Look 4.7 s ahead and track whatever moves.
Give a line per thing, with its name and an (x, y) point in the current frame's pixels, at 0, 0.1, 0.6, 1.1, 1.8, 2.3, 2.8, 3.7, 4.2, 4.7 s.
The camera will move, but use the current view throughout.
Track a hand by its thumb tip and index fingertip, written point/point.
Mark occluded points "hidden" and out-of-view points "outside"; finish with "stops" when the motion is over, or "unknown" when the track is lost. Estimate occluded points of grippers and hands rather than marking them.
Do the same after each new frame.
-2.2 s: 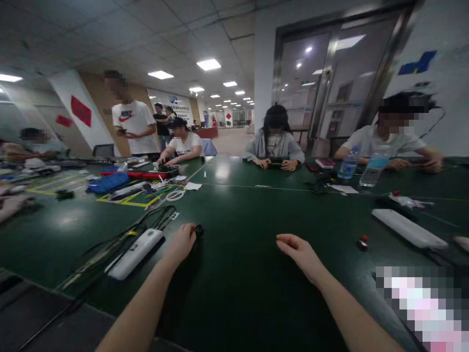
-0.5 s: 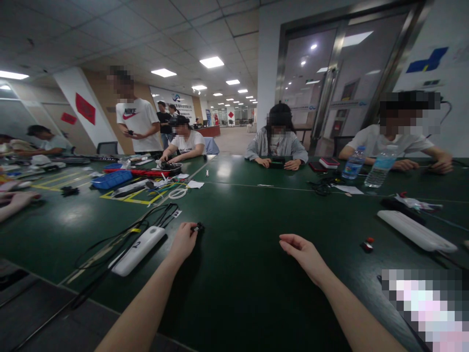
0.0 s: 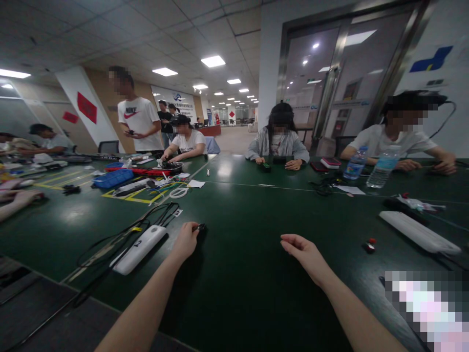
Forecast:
left hand: (197, 229)/(199, 227) (196, 229)/(198, 227) (200, 230)/(201, 228) (200, 229)/(201, 227) (197, 230)/(200, 227) (196, 228)/(199, 228) (197, 228)/(200, 228) (202, 235)/(204, 234) stops

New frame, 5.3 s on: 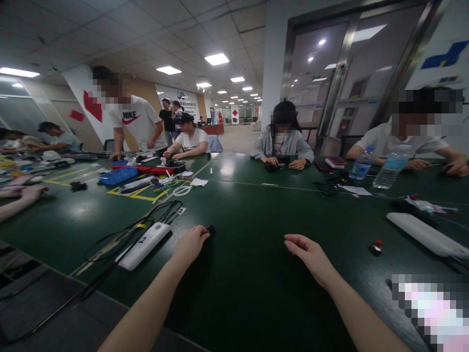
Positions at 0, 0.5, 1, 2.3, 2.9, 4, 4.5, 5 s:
left hand: (208, 235)/(207, 234) (207, 237)/(208, 235) (206, 236)/(206, 235) (200, 239)/(206, 230) (198, 235)/(202, 227) (204, 233)/(204, 231) stops

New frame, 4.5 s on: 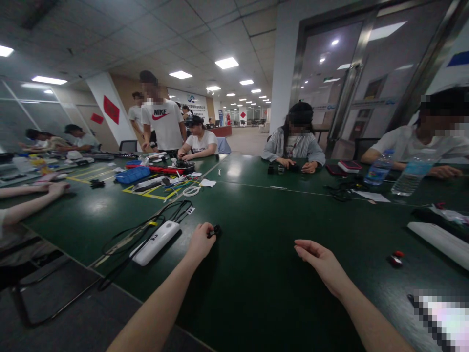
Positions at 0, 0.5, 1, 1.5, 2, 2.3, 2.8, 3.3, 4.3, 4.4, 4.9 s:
left hand: (213, 236)/(214, 232) (213, 233)/(214, 231) (212, 230)/(213, 231) (213, 232)/(213, 229) (213, 232)/(214, 232) (215, 234)/(215, 231) (214, 232)/(215, 230) (215, 232)/(216, 231) (209, 227)/(211, 229) stops

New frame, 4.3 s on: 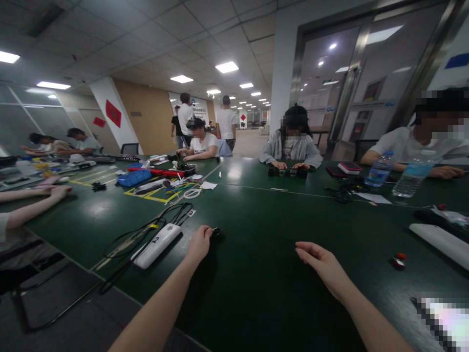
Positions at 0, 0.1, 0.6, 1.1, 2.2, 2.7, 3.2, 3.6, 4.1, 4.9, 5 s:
small black switch block: (217, 232) (218, 232) (219, 234) (221, 236) (224, 238) (224, 239) (223, 237) (223, 236) (219, 233) (206, 231) (206, 231)
left hand: (210, 229)/(212, 231) (210, 229)/(213, 232) (212, 232)/(215, 234) (215, 232)/(216, 235) (220, 238)/(223, 238) (221, 240)/(223, 238) (218, 237)/(221, 236) (219, 238)/(220, 238) (214, 235)/(216, 236) (195, 232)/(198, 223) (196, 234)/(198, 223)

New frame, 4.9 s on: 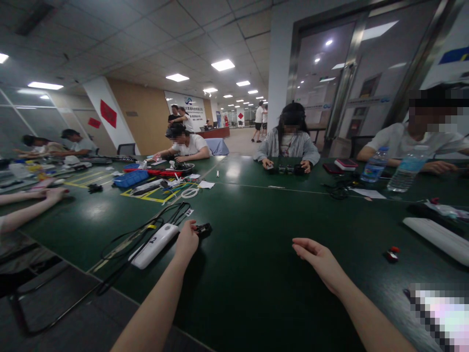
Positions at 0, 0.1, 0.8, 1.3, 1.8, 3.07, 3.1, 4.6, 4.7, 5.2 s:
small black switch block: (204, 230) (203, 229) (203, 229) (200, 231) (218, 230) (278, 255) (278, 255) (276, 252) stops
left hand: (192, 232)/(196, 222) (193, 233)/(196, 222) (198, 234)/(199, 221) (195, 235)/(195, 221) (214, 234)/(213, 220) (277, 263)/(281, 240) (277, 263)/(281, 240) (275, 259)/(279, 241) stops
right hand: (297, 247)/(293, 241) (297, 248)/(293, 241) (298, 248)/(293, 241) (299, 248)/(294, 242) (299, 247)/(294, 241) (289, 266)/(285, 259) (290, 266)/(285, 259) (307, 238)/(302, 234) (312, 237)/(306, 233) (315, 234)/(310, 232)

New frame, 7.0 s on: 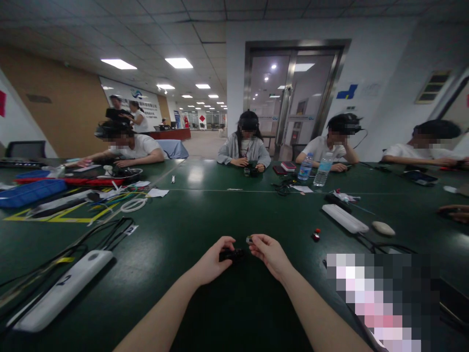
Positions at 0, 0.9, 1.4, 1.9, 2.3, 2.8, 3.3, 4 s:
small black switch block: (232, 254) (232, 253) (232, 250) (235, 253) (178, 242) (152, 247) stops
small metal ring: (249, 241) (238, 244) (238, 247) hidden hidden hidden hidden hidden
left hand: (228, 263)/(234, 243) (234, 262)/(239, 242) (236, 251)/(240, 248) (236, 260)/(239, 256) (173, 249)/(177, 246) (146, 251)/(150, 245) stops
right hand: (251, 237)/(249, 237) (240, 244)/(238, 243) (242, 241)/(240, 241) (255, 234)/(249, 235) (256, 235)/(251, 235) (254, 237)/(250, 236) stops

